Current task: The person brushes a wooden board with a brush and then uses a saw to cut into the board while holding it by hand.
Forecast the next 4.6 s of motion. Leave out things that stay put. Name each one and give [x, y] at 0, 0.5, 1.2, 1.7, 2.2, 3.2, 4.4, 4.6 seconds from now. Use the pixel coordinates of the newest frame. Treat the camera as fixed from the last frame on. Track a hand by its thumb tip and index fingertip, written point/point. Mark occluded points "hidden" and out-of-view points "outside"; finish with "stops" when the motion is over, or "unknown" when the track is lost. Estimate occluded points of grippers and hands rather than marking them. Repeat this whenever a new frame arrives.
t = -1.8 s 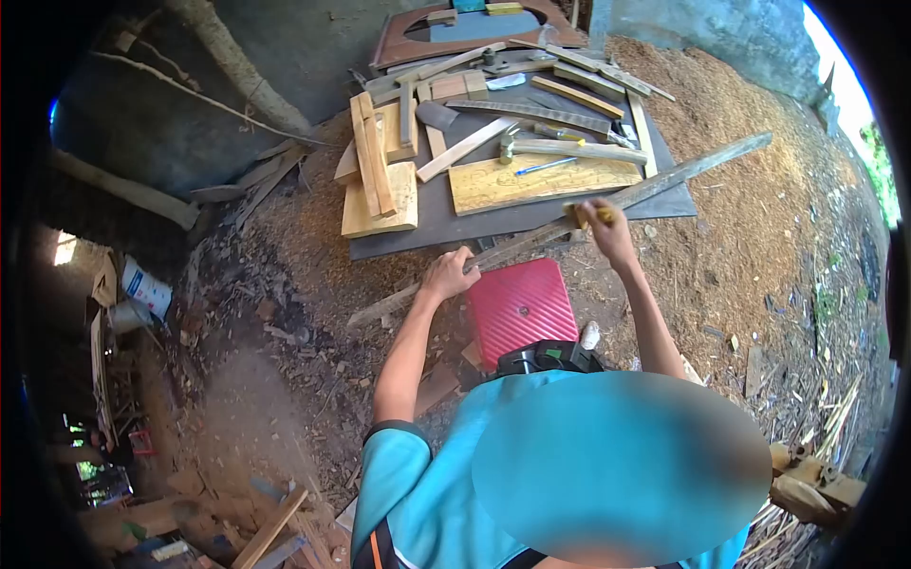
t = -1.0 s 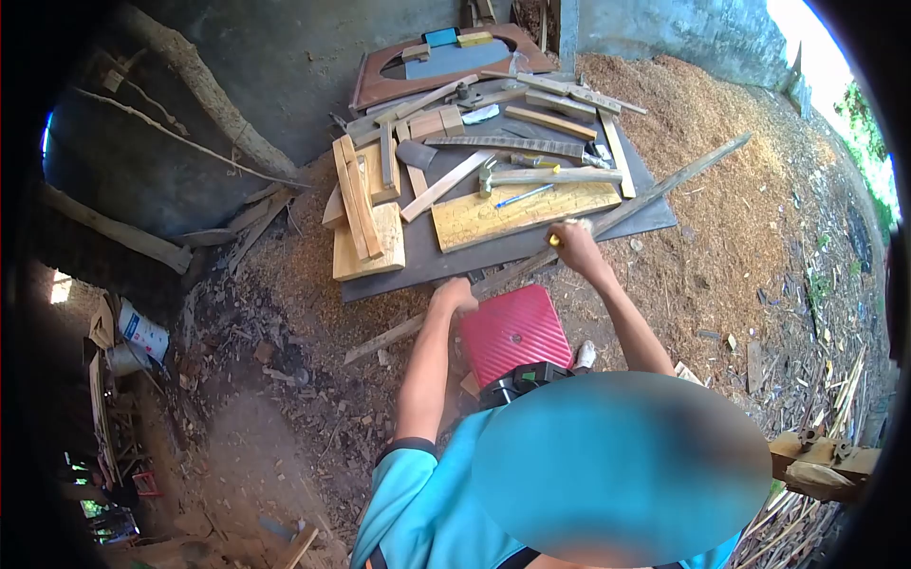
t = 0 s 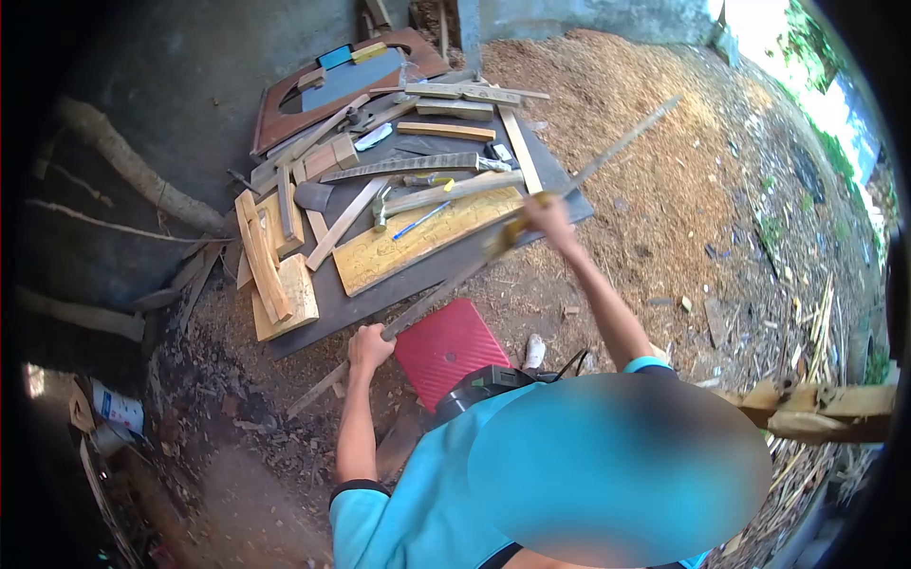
long weathered wooden board: [477, 262] [478, 269] [508, 357] [525, 373] [487, 359] [409, 255] [405, 259] [418, 252]
yellow-handled brush: [515, 228] [560, 194] [437, 282] [366, 317] [599, 295] [488, 221] [488, 251] [405, 217]
left hand: [393, 337]/[384, 335] [395, 335]/[383, 334] [415, 440]/[407, 434] [433, 449]/[425, 439] [396, 442]/[386, 437] [292, 341]/[269, 335] [396, 309]/[378, 271] [402, 314]/[378, 272]
right hand: [524, 198]/[525, 208] [552, 193]/[552, 191] [438, 304]/[428, 298] [362, 339]/[358, 334] [546, 317]/[532, 295] [449, 247]/[448, 230] [434, 213]/[443, 228] [425, 194]/[426, 215]

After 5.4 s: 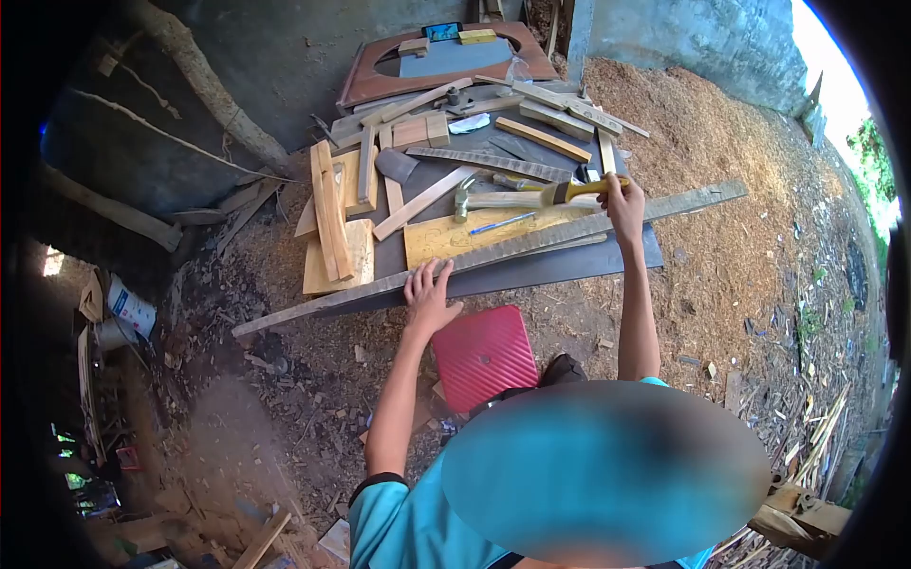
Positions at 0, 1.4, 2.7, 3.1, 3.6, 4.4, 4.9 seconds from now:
long weathered wooden board: [491, 253] [521, 250] [596, 186] [633, 291] [561, 288] [555, 274] [565, 264]
yellow-handled brush: [581, 189] [536, 144] stops
thin hand saw blade: [512, 151] [547, 210] [671, 286] [844, 224] [697, 293] [650, 261] [693, 319]
left hand: [459, 308]/[448, 261] [466, 314]/[443, 260] [596, 339]/[570, 285] [621, 311]/[596, 278] [515, 313]/[525, 276] [488, 301]/[495, 279] [488, 294]/[494, 273]
right hand: [609, 174]/[601, 179] [585, 237]/[588, 226] [593, 228]/[594, 190] [729, 202]/[728, 201] [645, 280]/[649, 281] [602, 271]/[611, 280] [656, 337]/[658, 353]

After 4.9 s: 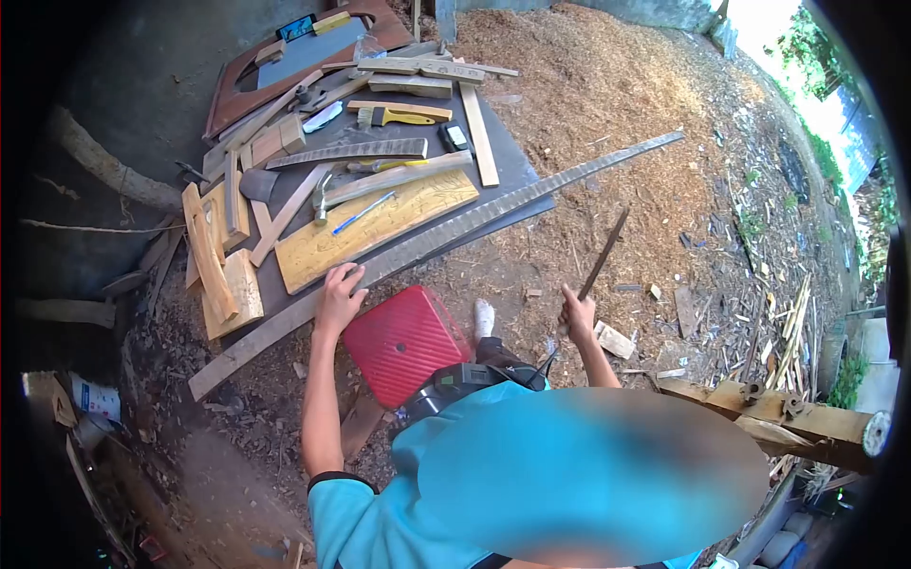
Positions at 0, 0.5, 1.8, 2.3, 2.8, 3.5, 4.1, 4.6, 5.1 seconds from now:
long weathered wooden board: [434, 238] [474, 220] [499, 213] [505, 208] [502, 209] [500, 211] [498, 212] [498, 212] [505, 209]
thin hand saw blade: [602, 257] [636, 285] [556, 155] [562, 158] [561, 160] [550, 152] [545, 150] [552, 156] [553, 159]
left hand: [362, 292]/[361, 269] [393, 277]/[388, 260] [552, 197]/[543, 191] stops
right hand: [564, 286]/[571, 302] [632, 324]/[622, 326] [581, 202]/[575, 184] [586, 209]/[581, 181] [589, 213]/[580, 184] [574, 196]/[566, 172] [570, 195]/[564, 169] [578, 209]/[571, 177] [577, 212]/[579, 207]

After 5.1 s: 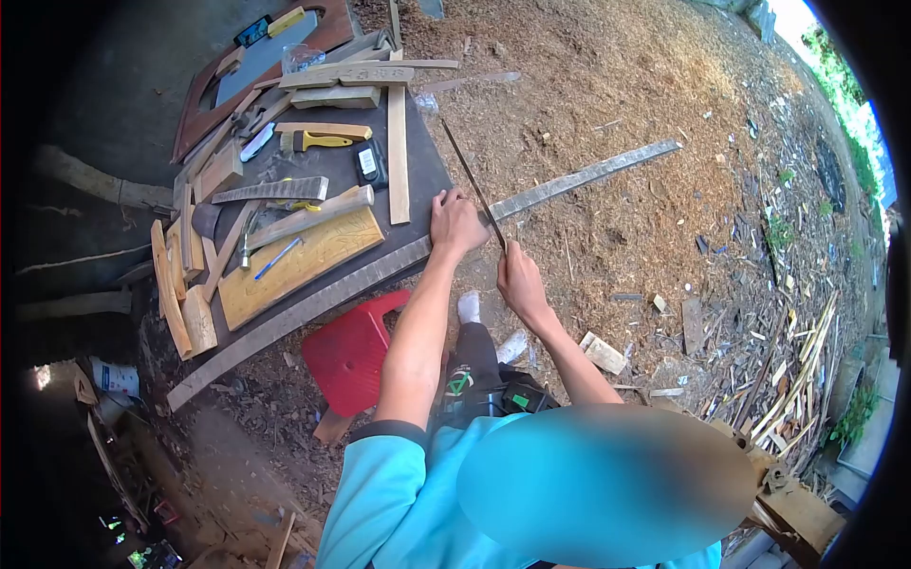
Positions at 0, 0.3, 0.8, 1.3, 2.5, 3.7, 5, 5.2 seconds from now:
thin hand saw blade: [475, 186] [468, 175] [473, 178] [469, 181] [481, 214] [479, 203] [463, 170] [473, 189]
right hand: [504, 257]/[508, 251] [496, 247]/[501, 244] [506, 252]/[505, 222] [504, 267]/[501, 223] [513, 281]/[504, 233] [520, 289]/[509, 241] [499, 251]/[491, 203] [513, 272]/[507, 228]

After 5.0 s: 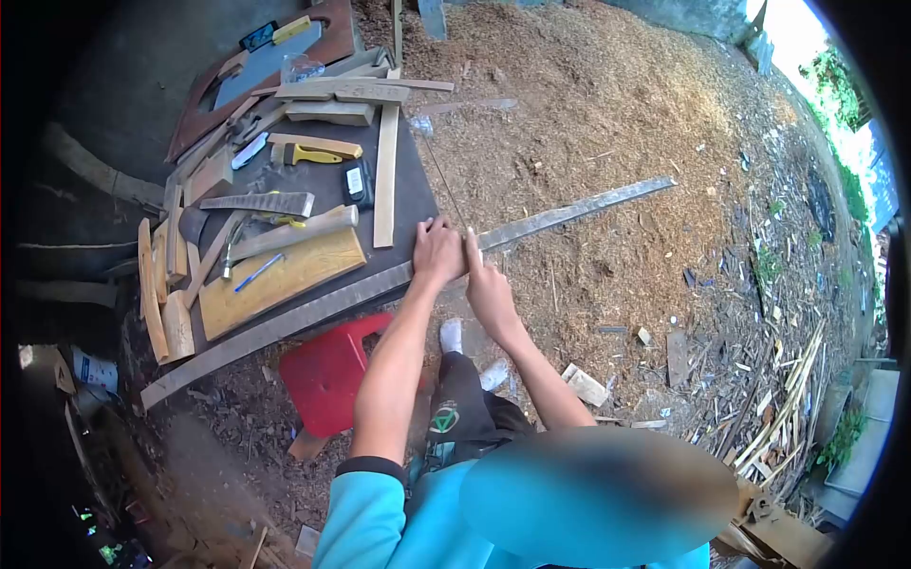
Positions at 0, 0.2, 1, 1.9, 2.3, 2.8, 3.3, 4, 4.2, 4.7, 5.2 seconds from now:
thin hand saw blade: [450, 196] [459, 216] [449, 206] [456, 217] [463, 236] [450, 211] [459, 229] [448, 202] [467, 238] [509, 318] [471, 251]
right hand: [482, 281]/[477, 232] [495, 303]/[492, 258] [477, 261]/[470, 216] [485, 282]/[485, 248] [484, 311]/[489, 260] [466, 246]/[465, 213] [479, 275]/[480, 239] [473, 255]/[469, 220] [483, 290]/[477, 243] [525, 372]/[539, 325] [503, 325]/[492, 284]

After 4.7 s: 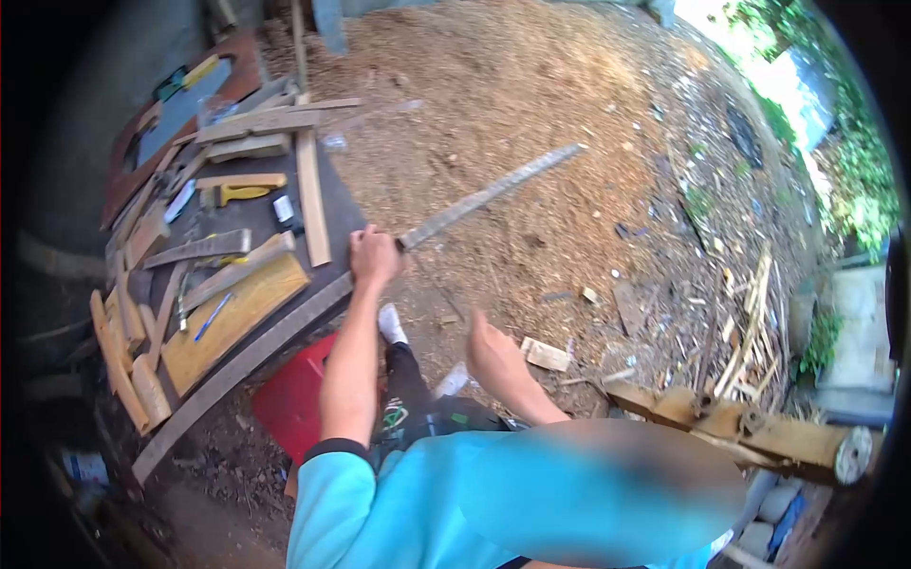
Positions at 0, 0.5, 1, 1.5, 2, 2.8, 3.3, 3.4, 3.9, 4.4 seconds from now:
thin hand saw blade: [448, 300] [400, 248] [396, 241] [397, 249] [383, 233] [377, 223] [381, 228] [381, 223] [420, 192] [382, 193]
left hand: [406, 256]/[389, 248] [398, 255]/[388, 251] [401, 260]/[393, 256] [397, 258]/[390, 255] [401, 257]/[392, 251] [400, 256]/[392, 251] [396, 253]/[392, 250] [397, 254]/[392, 249] [410, 257]/[392, 255] [388, 241]/[377, 239]
right hand: [476, 345]/[477, 300] [445, 308]/[426, 273] [436, 293]/[421, 258] [442, 315]/[425, 278] [410, 260]/[406, 248] [403, 250]/[401, 243] [405, 261]/[403, 241] [410, 253]/[407, 227] [456, 259]/[453, 250] [433, 254]/[431, 241]

